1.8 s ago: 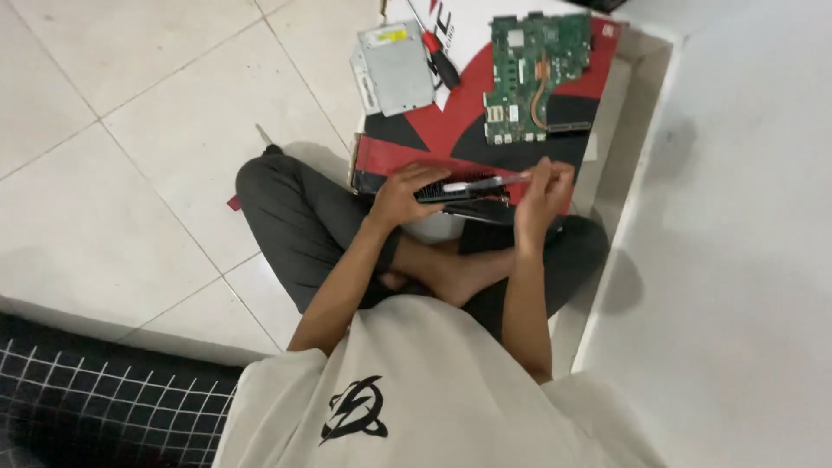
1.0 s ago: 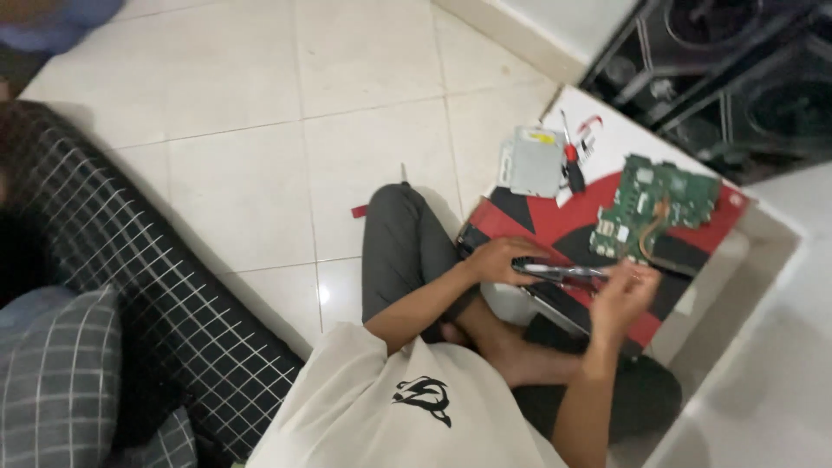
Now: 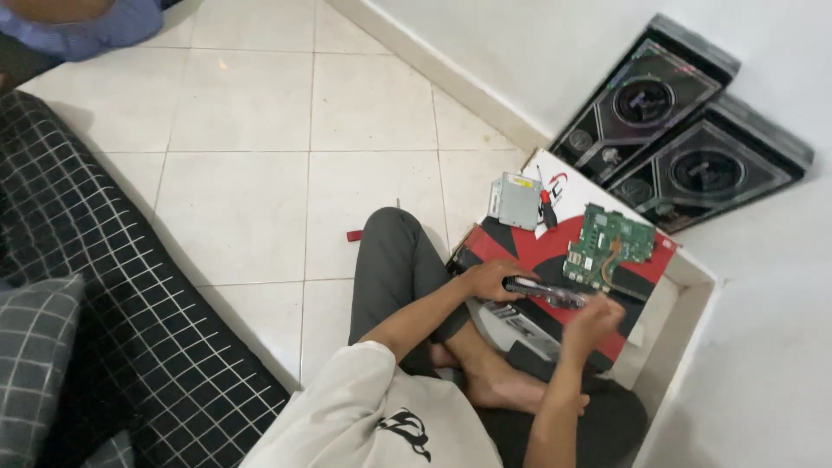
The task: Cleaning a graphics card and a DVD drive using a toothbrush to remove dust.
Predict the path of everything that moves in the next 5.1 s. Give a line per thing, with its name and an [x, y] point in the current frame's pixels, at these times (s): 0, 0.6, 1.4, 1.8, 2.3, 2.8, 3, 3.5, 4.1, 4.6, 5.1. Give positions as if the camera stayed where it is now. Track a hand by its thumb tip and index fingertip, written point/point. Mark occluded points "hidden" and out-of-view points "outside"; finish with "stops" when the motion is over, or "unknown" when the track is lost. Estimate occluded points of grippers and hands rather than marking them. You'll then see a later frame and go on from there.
clear toothbrush with red and white bristles: [568, 295] [576, 293] [587, 295] [592, 298] [586, 300] [576, 297] [573, 298] [585, 301] [587, 297] [592, 298] [585, 293]
left hand: [524, 298]/[537, 278] [542, 297]/[558, 275] [533, 291]/[550, 270] [535, 293]/[550, 272] [531, 294]/[547, 273] [529, 295]/[547, 274] [528, 293]/[545, 273] [525, 297]/[545, 275] [531, 291]/[549, 272] stops
right hand: [605, 297]/[600, 300] [608, 288]/[606, 294] [603, 287]/[601, 295] [628, 300]/[623, 305] [623, 298]/[618, 304] [611, 294]/[606, 302] [606, 295]/[604, 301] [623, 306]/[618, 308] [622, 300]/[617, 306] [630, 298]/[623, 304] [606, 290]/[607, 295]

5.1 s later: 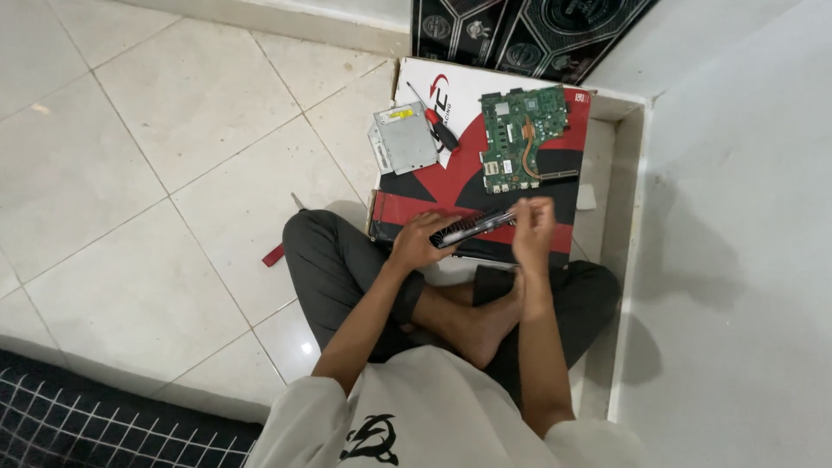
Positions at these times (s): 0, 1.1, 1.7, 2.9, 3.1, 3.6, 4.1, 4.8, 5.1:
clear toothbrush with red and white bristles: [504, 216] [496, 221] [555, 204] [534, 222] [545, 237] [522, 253] [499, 261] stops
left hand: [455, 244]/[460, 216] [457, 243]/[462, 216] [455, 240]/[458, 213] [445, 252]/[450, 225] [457, 238]/[449, 219] [466, 240]/[462, 242] [460, 239]/[458, 236] [463, 250]/[456, 249] [459, 252]/[450, 255]
right hand: [521, 201]/[524, 206] [518, 201]/[520, 210] [590, 180]/[586, 190] [573, 211]/[574, 216] [581, 232]/[583, 237] [547, 263]/[555, 270] [515, 282]/[507, 272] [525, 283]/[515, 275] [519, 287]/[510, 278]

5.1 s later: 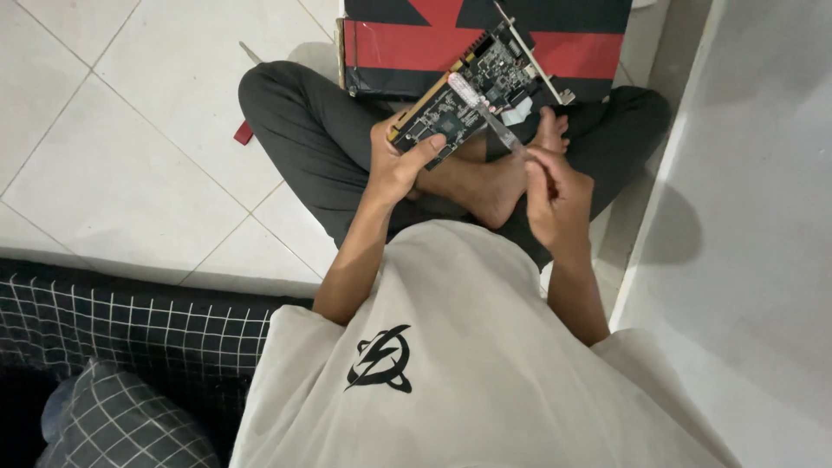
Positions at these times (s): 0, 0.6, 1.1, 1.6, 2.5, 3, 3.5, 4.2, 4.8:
graphics card with black heatsink: [471, 97] [465, 91] [431, 118] [400, 141] [413, 158] [457, 143] [460, 125] [451, 135] [465, 156]
clear toothbrush with red and white bristles: [508, 138] [548, 103] [521, 169] [470, 161] [605, 156] [548, 176] [534, 129] [608, 120] [502, 149]
left hand: [447, 136]/[436, 143] [451, 132]/[438, 136] [411, 149]/[413, 147] [401, 177]/[400, 169] [389, 183]/[403, 153] [435, 164]/[421, 117] [449, 152]/[434, 100] [455, 172]/[456, 127] [462, 197]/[467, 177]
right hand: [534, 166]/[523, 153] [573, 143]/[556, 133] [527, 187]/[524, 173] [486, 182]/[485, 167] [623, 183]/[623, 179] [562, 196]/[563, 187] [557, 156]/[552, 143] [613, 166]/[602, 145] [480, 172]/[480, 149]

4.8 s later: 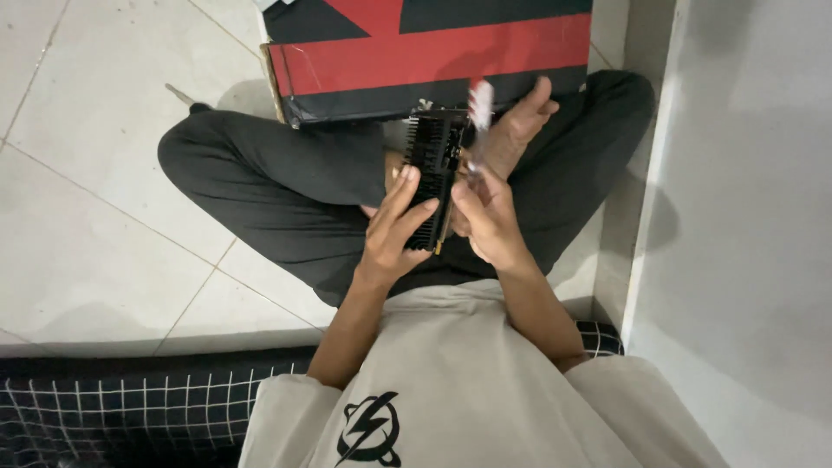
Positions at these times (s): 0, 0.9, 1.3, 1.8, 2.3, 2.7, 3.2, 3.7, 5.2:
graphics card with black heatsink: [434, 175] [410, 180] [368, 155] [357, 160] [343, 157] [339, 164] [344, 167] [344, 165] [408, 149]
clear toothbrush with red and white bristles: [474, 159] [533, 184] [455, 215] [443, 209] [439, 221] [433, 221] [438, 224] [430, 218] [528, 190]
left hand: [437, 218]/[438, 200] [388, 176]/[405, 162] [347, 151]/[367, 159] [341, 164]/[348, 155] [325, 165]/[345, 161] [319, 165]/[351, 138] [319, 173]/[358, 143] [326, 176]/[358, 145] [421, 181]/[407, 148]
right hand: [454, 186]/[451, 162] [525, 204]/[506, 190] [460, 234]/[460, 233] [450, 228]/[450, 235] [447, 240]/[442, 236] [442, 239]/[442, 249] [444, 241]/[443, 250] [438, 236]/[433, 231] [548, 208]/[535, 189]

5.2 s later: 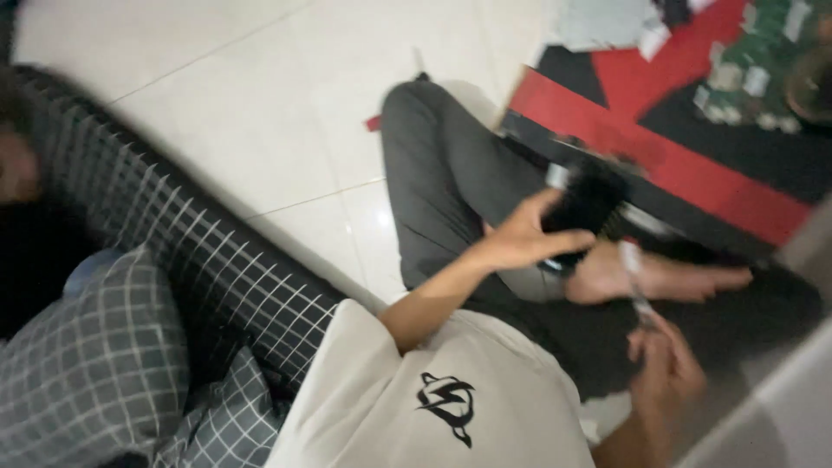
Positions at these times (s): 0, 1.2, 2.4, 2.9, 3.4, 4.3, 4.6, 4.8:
graphics card with black heatsink: [586, 212] [607, 267] [571, 293] [557, 309] [552, 300] [556, 320] stops
clear toothbrush with red and white bristles: [645, 312] [754, 370] [660, 343] [668, 361] [696, 340] [660, 356] [714, 344] [685, 335]
left hand: [582, 241]/[581, 211] [604, 282]/[591, 234] [578, 329]/[609, 266] [575, 293]/[591, 259] [567, 321]/[584, 260] [572, 335]/[587, 282] [565, 316]/[585, 290] [566, 317]/[586, 290]
right hand: [656, 339]/[651, 316] [802, 369]/[791, 359] [733, 349]/[703, 342] [754, 381]/[721, 362] [789, 373]/[752, 356] [759, 385]/[721, 369] [801, 367]/[769, 360] [768, 355]/[741, 350]

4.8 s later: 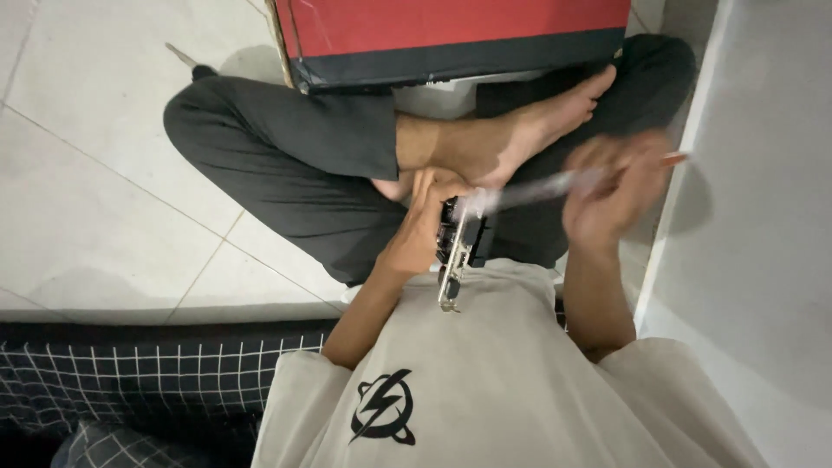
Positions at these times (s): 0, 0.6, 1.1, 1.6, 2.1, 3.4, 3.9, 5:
graphics card with black heatsink: [460, 241] [383, 73] [427, 37] [416, 38] [405, 52] outside [429, 8] [428, 11]
clear toothbrush with red and white bristles: [572, 181] [586, 368] [559, 396] [556, 356] [565, 156] [473, 78] [453, 86] [468, 66]
left hand: [473, 223]/[470, 190] [405, 119]/[381, 40] [425, 60]/outside [424, 86]/outside [405, 71]/[352, 17] [429, 70]/[380, 2] [423, 73]/[371, 10] [422, 78]/[372, 13]
right hand: [649, 155]/[627, 162] [750, 426]/[658, 410] [670, 301]/[622, 297] [618, 224]/[590, 219] [607, 121]/[577, 125] [498, 98]/[496, 86] [474, 106]/[471, 94] [483, 94]/[483, 88]

